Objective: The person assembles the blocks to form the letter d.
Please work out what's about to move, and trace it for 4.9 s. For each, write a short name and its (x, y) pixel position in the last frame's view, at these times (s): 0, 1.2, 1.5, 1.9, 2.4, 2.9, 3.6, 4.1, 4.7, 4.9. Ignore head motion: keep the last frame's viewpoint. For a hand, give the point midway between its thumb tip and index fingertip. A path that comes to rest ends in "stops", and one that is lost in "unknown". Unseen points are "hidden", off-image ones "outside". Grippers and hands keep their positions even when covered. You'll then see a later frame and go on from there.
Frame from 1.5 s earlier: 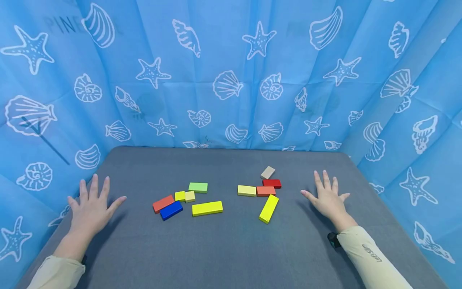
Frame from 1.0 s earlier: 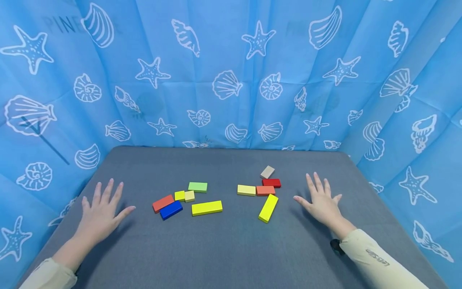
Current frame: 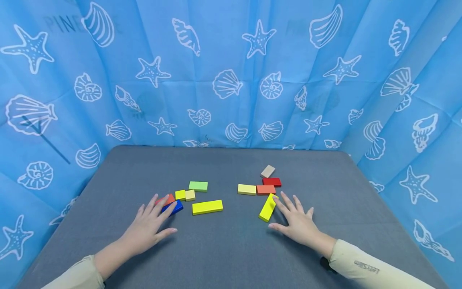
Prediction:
long yellow block: (268, 208) (268, 208) (268, 208) (268, 207) (266, 207) (256, 203) (237, 197) (232, 196) stops
left hand: (181, 216) (205, 213) stops
right hand: (276, 212) (271, 211) (270, 211) (270, 211) (267, 211) (257, 207) (240, 199) (235, 197) stops

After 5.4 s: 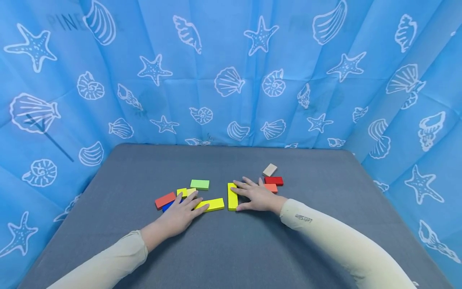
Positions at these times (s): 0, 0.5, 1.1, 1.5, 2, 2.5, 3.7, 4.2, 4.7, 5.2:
long yellow block: (209, 206) (210, 206) (210, 207) (211, 208) (217, 221) (223, 233) (235, 231) (235, 234) stops
left hand: (206, 211) (208, 213) (210, 215) (211, 215) (217, 230) (230, 240) (245, 242) (245, 246) (243, 233) (240, 228)

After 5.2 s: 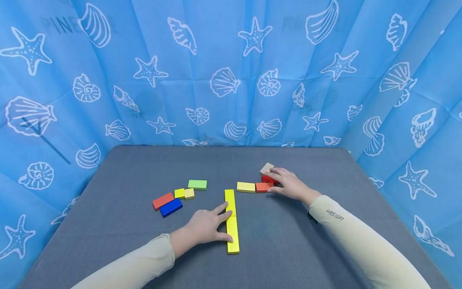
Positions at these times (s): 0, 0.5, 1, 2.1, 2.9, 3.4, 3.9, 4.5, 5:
dark red block: (268, 179) (268, 179) (271, 179) (272, 167) (251, 164) (240, 167) (230, 176) (228, 182) (228, 182)
right hand: (271, 182) (280, 178) (280, 179) (280, 159) (258, 159) (248, 161) (237, 169) (233, 178) (233, 178)

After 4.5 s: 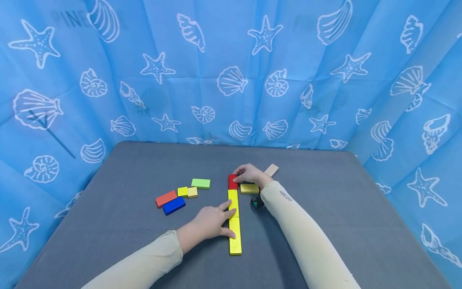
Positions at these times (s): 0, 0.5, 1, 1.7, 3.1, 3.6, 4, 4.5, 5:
orange block: (267, 189) (267, 189) (267, 189) (267, 189) (269, 189) (270, 190) (272, 182) (264, 171) (258, 167)
right hand: (238, 178) (237, 178) (237, 179) (241, 173) (276, 190) (277, 192) (277, 186) (273, 166) (266, 160)

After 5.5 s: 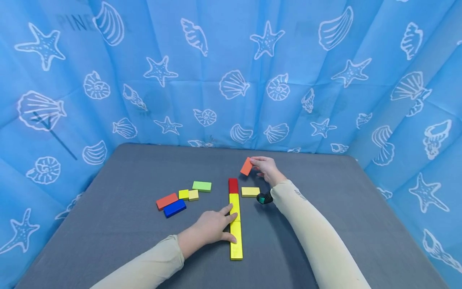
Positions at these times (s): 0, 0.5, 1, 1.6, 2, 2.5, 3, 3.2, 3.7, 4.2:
orange block: (247, 166) (236, 170) stops
left hand: (242, 229) (242, 229) (243, 229) (242, 229) (242, 230) (230, 209) (236, 191) (242, 190) (253, 194) (255, 196)
right hand: (255, 159) (241, 166) (239, 170) (239, 169) (245, 170) (246, 201) (239, 236) stops

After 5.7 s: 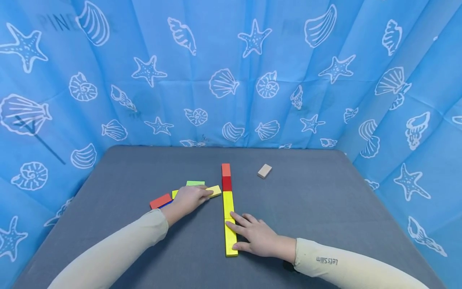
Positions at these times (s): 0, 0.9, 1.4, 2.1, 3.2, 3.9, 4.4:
left hand: (215, 197) (217, 196) (217, 195) (219, 194) (263, 180) (266, 182) (270, 181)

